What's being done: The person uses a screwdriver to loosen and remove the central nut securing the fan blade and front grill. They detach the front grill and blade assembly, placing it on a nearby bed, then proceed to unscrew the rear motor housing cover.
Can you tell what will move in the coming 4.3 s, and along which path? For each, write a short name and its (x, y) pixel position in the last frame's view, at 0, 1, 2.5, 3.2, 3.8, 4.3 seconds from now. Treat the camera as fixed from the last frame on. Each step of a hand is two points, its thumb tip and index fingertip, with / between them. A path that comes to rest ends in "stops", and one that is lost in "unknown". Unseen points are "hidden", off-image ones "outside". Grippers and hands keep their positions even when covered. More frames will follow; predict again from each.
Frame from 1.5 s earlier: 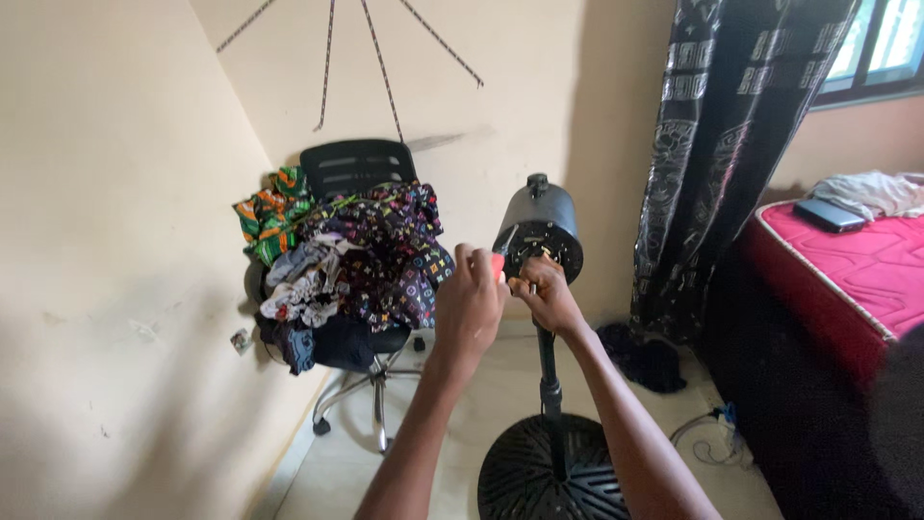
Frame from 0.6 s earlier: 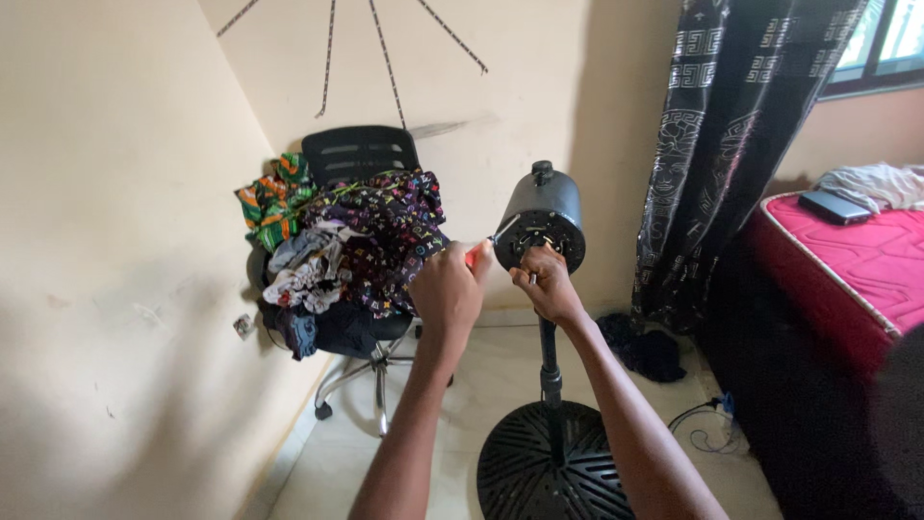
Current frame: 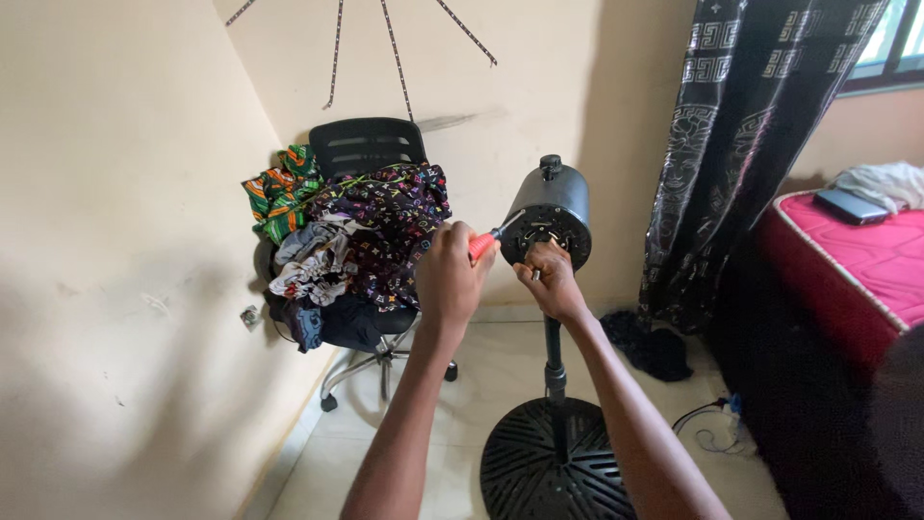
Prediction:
left hand: (495, 242)/(471, 241) (483, 238)/(466, 243) (481, 229)/(465, 248) (493, 234)/(474, 249) (478, 244)/(464, 257) (469, 251)/(459, 249)
right hand: (516, 265)/(536, 273) (513, 272)/(533, 273) (526, 216)/(523, 205) (527, 211)/(526, 203) (529, 212)/(526, 208) (555, 187)/(549, 188)

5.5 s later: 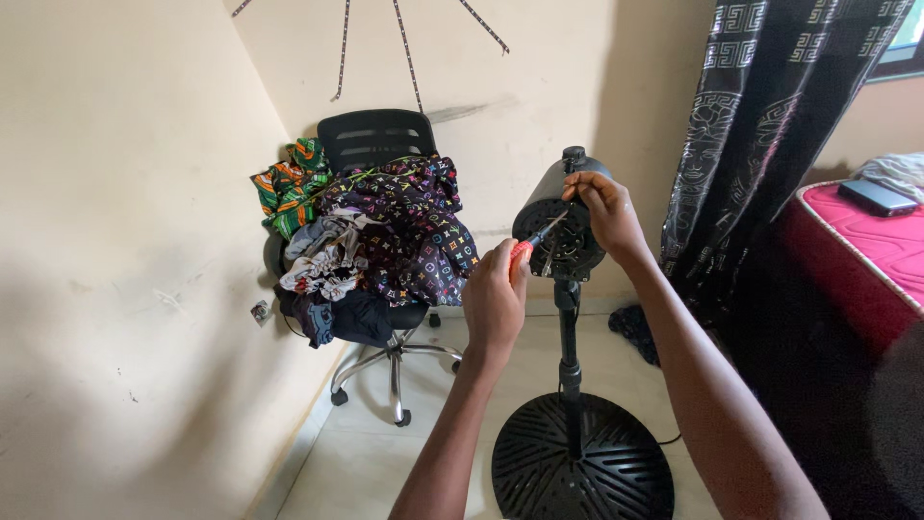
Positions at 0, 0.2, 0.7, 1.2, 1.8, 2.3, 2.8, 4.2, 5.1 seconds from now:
red-handled screwdriver: (531, 243) (531, 244) (529, 243) (530, 244) (531, 243) (531, 245) (539, 239) (555, 224) (545, 225)
left hand: (525, 255)/(514, 239) (527, 253)/(516, 242) (525, 257)/(515, 242) (527, 256)/(516, 243) (528, 258)/(519, 245) (530, 258)/(519, 245) (544, 253)/(530, 238) (567, 236)/(542, 234) (555, 225)/(529, 236)

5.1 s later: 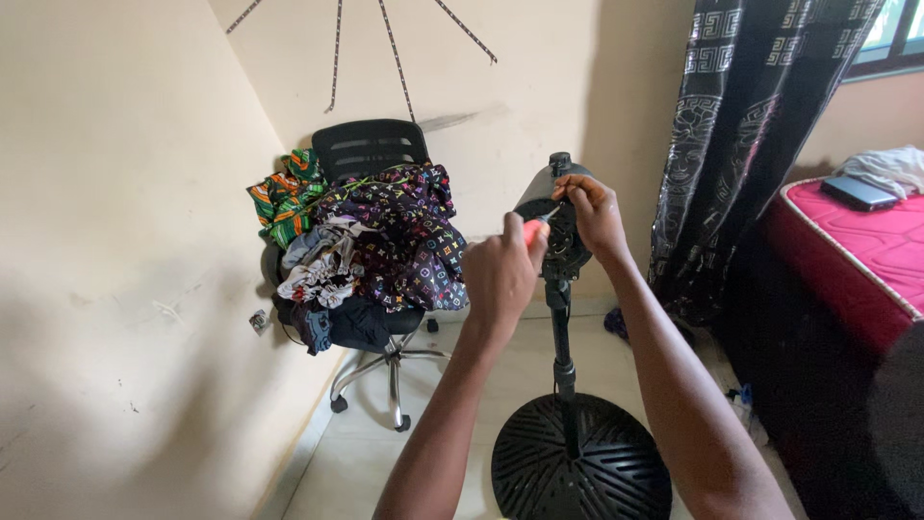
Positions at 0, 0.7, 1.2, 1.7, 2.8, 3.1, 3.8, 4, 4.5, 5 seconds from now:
left hand: (545, 225)/(521, 236) (541, 228)/(513, 237) (553, 230)/(531, 226) (550, 241)/(528, 207) (521, 228)/(503, 254) (537, 234)/(519, 214) (556, 237)/(526, 235) (556, 238)/(540, 222) (544, 245)/(528, 219) (545, 231)/(505, 246)

